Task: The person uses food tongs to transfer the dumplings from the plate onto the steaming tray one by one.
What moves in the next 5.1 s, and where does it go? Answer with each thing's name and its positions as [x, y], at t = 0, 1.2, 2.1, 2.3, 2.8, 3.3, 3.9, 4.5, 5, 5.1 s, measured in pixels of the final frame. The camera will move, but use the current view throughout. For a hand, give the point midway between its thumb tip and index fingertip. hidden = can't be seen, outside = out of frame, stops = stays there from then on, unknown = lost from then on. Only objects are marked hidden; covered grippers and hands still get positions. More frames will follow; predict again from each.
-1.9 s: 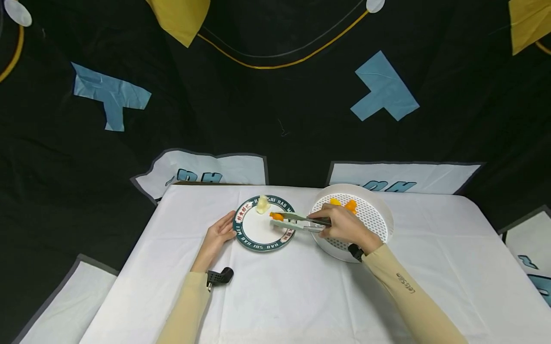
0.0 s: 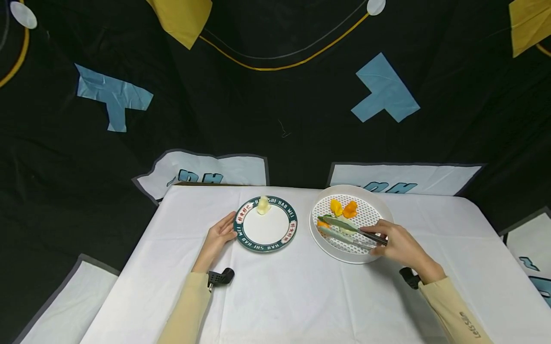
green-tipped food tongs: [352, 235] [296, 216] [280, 212] [281, 211] [288, 210] [318, 210] [357, 230] [364, 240] [359, 232] [355, 229]
pale cream dumpling: [263, 205] [263, 205] [263, 205] [264, 206] [267, 205] [294, 200] [332, 217] [337, 231] stops
right hand: [359, 239] [303, 219] [288, 212] [288, 213] [295, 213] [324, 214] [362, 235] [369, 245] [362, 238] [357, 236]

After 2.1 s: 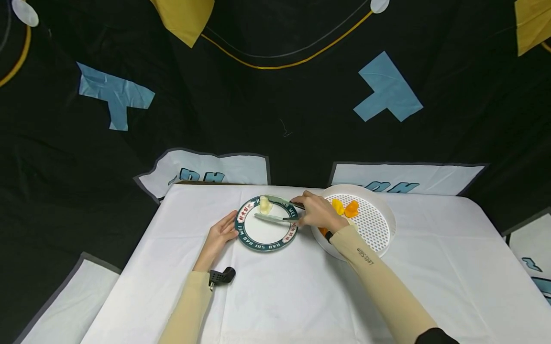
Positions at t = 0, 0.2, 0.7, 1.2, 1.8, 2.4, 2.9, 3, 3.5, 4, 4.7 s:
green-tipped food tongs: [282, 211] [282, 210] [289, 209] [320, 209] [359, 229] [365, 240] [361, 232] [356, 229] [305, 234] [288, 242] [289, 244]
pale cream dumpling: [264, 205] [265, 205] [269, 205] [295, 200] [334, 217] [339, 231] stops
right hand: [289, 212] [289, 212] [296, 212] [325, 214] [364, 235] [370, 245] [364, 238] [359, 235] [310, 240] [292, 248] [292, 248]

